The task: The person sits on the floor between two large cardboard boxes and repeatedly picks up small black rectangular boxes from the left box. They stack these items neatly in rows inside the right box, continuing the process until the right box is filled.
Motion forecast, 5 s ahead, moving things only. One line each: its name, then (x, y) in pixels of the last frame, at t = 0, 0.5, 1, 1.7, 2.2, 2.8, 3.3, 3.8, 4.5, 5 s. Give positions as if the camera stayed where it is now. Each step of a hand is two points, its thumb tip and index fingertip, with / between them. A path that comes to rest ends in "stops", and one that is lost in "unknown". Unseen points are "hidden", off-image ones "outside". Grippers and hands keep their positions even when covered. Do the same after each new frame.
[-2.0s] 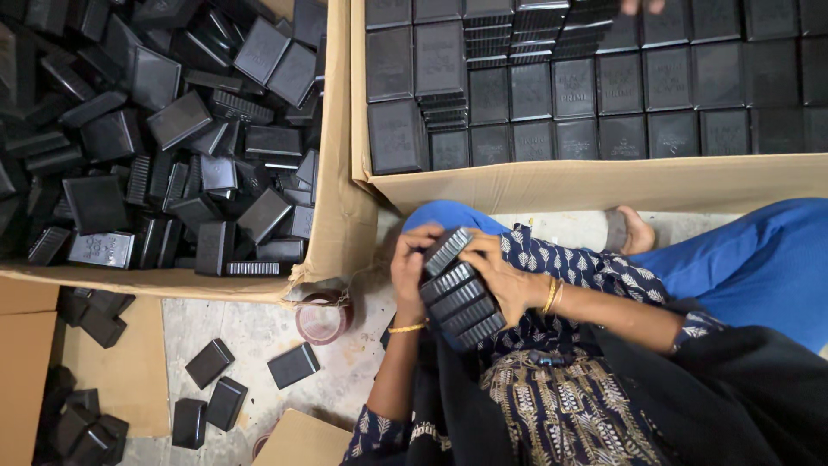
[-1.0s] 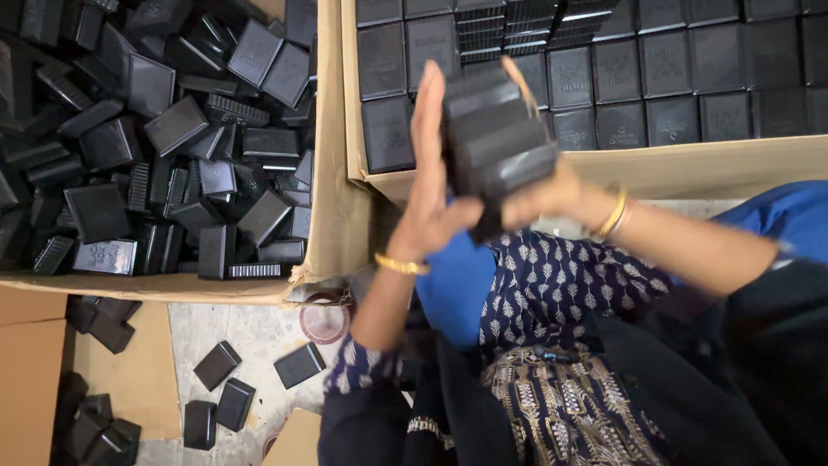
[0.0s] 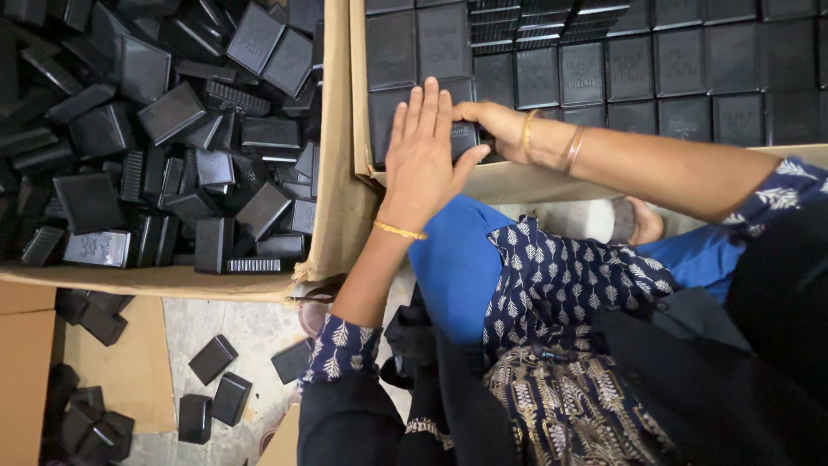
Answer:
stack of small black boxes: (455, 135) (455, 136) (448, 114) stops
stack of small black boxes: hidden hidden hidden hidden (241, 121) (499, 219) (503, 213) (500, 211) (452, 250) (457, 256)
left hand: (482, 150)/(439, 95) (475, 152)/(428, 83) (298, 239)/(261, 189) (311, 215)/(300, 189) (266, 138)/(217, 119) (316, 166)/(303, 141) (293, 127)/(299, 107) (233, 71)/(172, 23) (419, 237)/(414, 186) (268, 123)/(255, 113)
right hand: (450, 115)/(441, 126) (443, 102)/(461, 106) (536, 207)/(527, 161) (549, 210)/(539, 177) (550, 223)/(545, 162) (522, 247)/(500, 165) (528, 220)/(499, 175) (513, 227)/(490, 190) (475, 289)/(477, 192) (478, 292)/(464, 208)

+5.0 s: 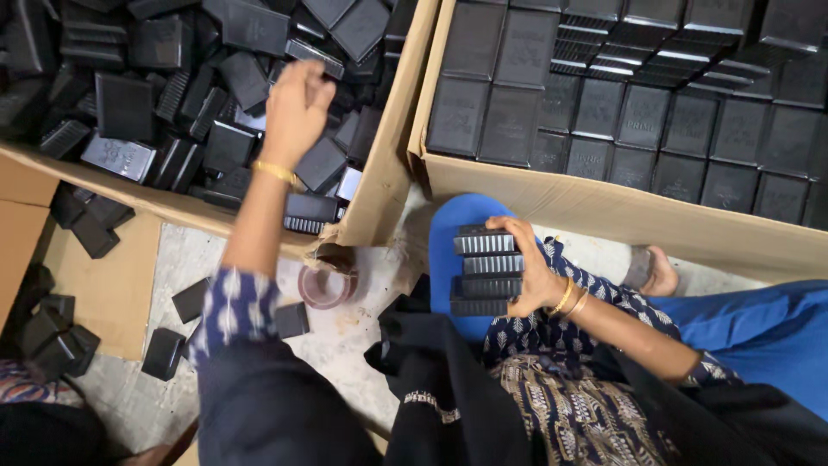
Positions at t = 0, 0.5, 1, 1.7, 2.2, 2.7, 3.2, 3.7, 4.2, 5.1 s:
stack of small black boxes: (488, 269) (486, 269) (485, 275) (474, 275) (481, 281) (631, 117) (573, 71) (577, 58) stops
stack of small black boxes: hidden hidden hidden hidden hidden hidden hidden hidden (292, 65) (374, 76)
left hand: (329, 88)/(319, 74) (336, 173)/(327, 136) (391, 167)/(394, 143) (446, 275)/(442, 199) (458, 297)/(445, 218) (579, 288)/(536, 177) (475, 234)/(459, 190) (310, 95)/(296, 45) (332, 92)/(340, 76) (389, 134)/(350, 58)
right hand: (491, 308)/(504, 224) (490, 307)/(503, 220) (490, 313)/(505, 231) (478, 327)/(505, 221) (484, 335)/(515, 227) (642, 132)/(621, 95) (572, 41)/(549, 55) (618, 163)/(649, 108) (603, 150)/(633, 100) (572, 235)/(636, 133)

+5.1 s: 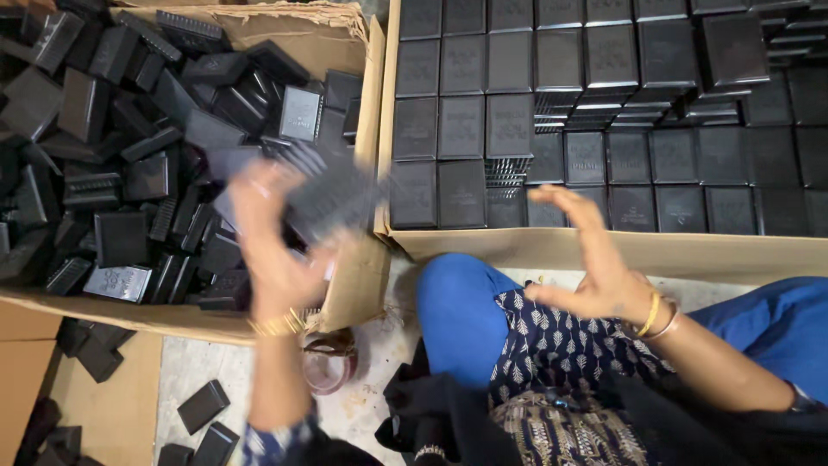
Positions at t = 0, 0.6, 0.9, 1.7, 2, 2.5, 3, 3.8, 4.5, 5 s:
stack of small black boxes: (323, 192) (455, 325) (462, 349) (460, 359) (469, 355) (467, 329) (466, 317) (465, 318) (481, 328) (461, 343)
left hand: (346, 235)/(299, 183) (466, 363)/(438, 306) (413, 341)/(415, 306) (446, 371)/(451, 321) (455, 353)/(425, 294) (298, 208)/(272, 178) (265, 224)/(223, 178) (264, 214)/(245, 183) (287, 209)/(234, 168) (418, 317)/(418, 277)
right hand: (531, 292)/(556, 198) (468, 349)/(453, 326) (482, 369)/(489, 351) (465, 388)/(470, 330) (471, 380)/(467, 313) (467, 360)/(463, 296) (466, 353)/(461, 286) (463, 353)/(458, 287) (478, 368)/(473, 291) (483, 408)/(478, 287)

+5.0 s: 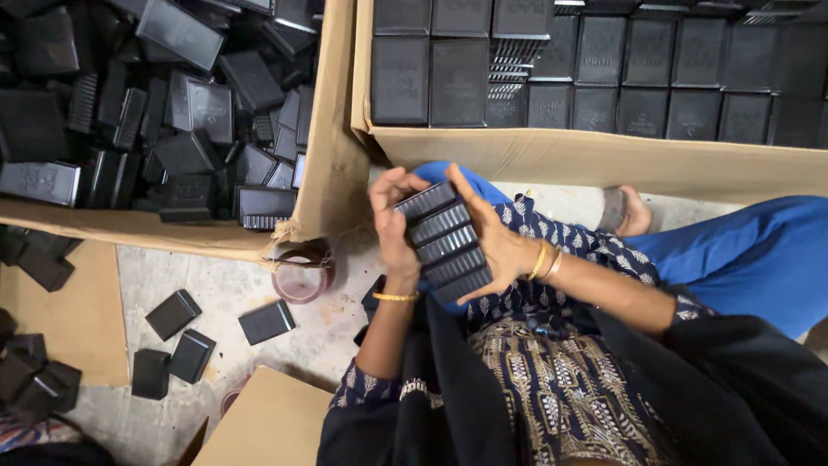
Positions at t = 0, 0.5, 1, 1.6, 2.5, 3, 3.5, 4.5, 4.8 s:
stack of small black boxes: (444, 242) (532, 200) (568, 78) (515, 88) (521, 73) stops
stack of small black boxes: hidden hidden hidden hidden hidden hidden hidden outside (543, 100)
left hand: (399, 213)/(400, 173) (452, 243)/(424, 164) (423, 210)/(401, 187) (385, 206)/(355, 178) (256, 79)/(200, 59) (262, 87)/(227, 80) (266, 83)/(226, 64) outside outside
right hand: (461, 305)/(467, 183) (566, 251)/(554, 138) (579, 54)/(557, 63) (505, 48)/(531, 13) (502, 123)/(537, 40) (508, 128)/(540, 50) (506, 126)/(536, 55) (519, 141)/(556, 50) (550, 126)/(573, 68)

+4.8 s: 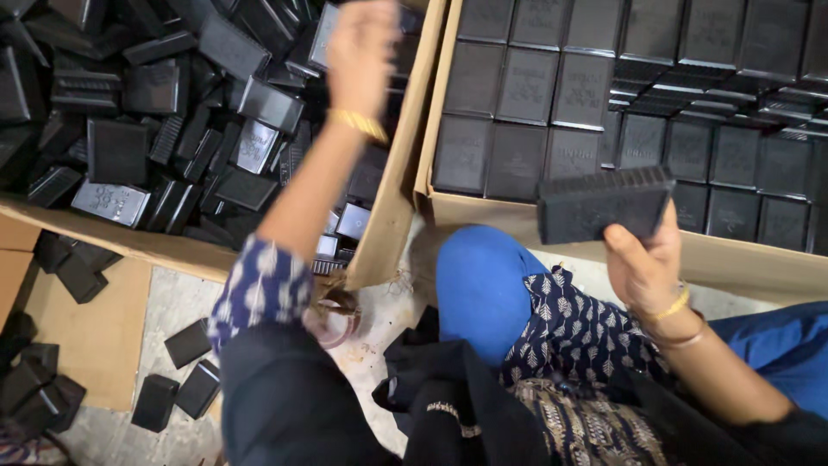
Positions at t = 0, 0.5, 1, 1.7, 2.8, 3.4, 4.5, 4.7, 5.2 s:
stack of small black boxes: (604, 206) (611, 222) (636, 230) (555, 280) (556, 330) (502, 328) (644, 115) (642, 111) (645, 97)
left hand: (379, 10)/(389, 21) (376, 71)/(337, 69) (491, 163)/(518, 72) (394, 48)/(376, 70) (499, 348)/(506, 278) (471, 294)/(481, 260) (491, 316)/(482, 286) (449, 300)/(438, 266) (300, 130)/(272, 102)
right hand: (611, 230)/(634, 182) (621, 248)/(646, 213) (657, 256)/(659, 204) (595, 290)/(559, 258) (594, 406)/(608, 257) (510, 380)/(533, 273) (639, 94)/(614, 98) (671, 93)/(659, 92) (628, 183)/(692, 128)

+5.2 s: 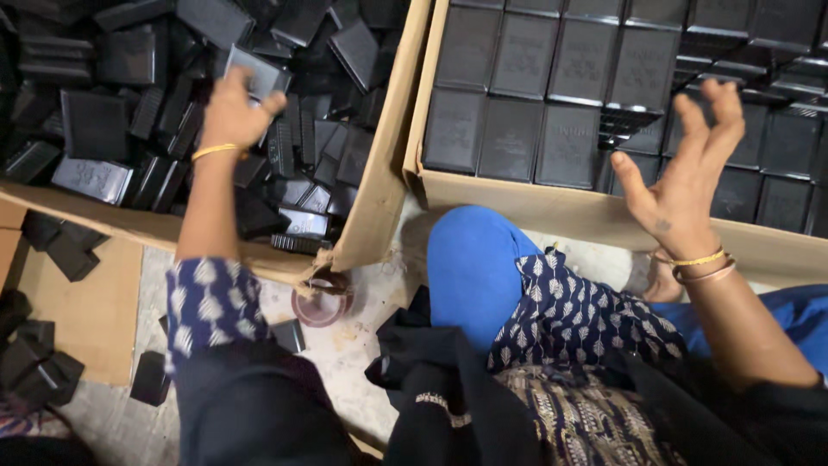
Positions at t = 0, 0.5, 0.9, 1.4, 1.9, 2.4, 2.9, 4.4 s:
stack of small black boxes: hidden hidden hidden hidden (274, 13) (565, 235) (583, 243) (476, 305)
left hand: (284, 103)/(254, 73) (316, 145)/(310, 113) (313, 140)/(305, 96) (313, 130)/(267, 85) (276, 6)/outside (330, 41)/(321, 49) (362, 141)/(337, 135) (440, 309)/(421, 246)
right hand: (615, 159)/(681, 102) (605, 145)/(653, 109) (611, 150)/(655, 109) (618, 156)/(658, 118) (612, 160)/(656, 118) (555, 272)/(562, 226) (574, 281)/(577, 265) (484, 366)/(515, 267)

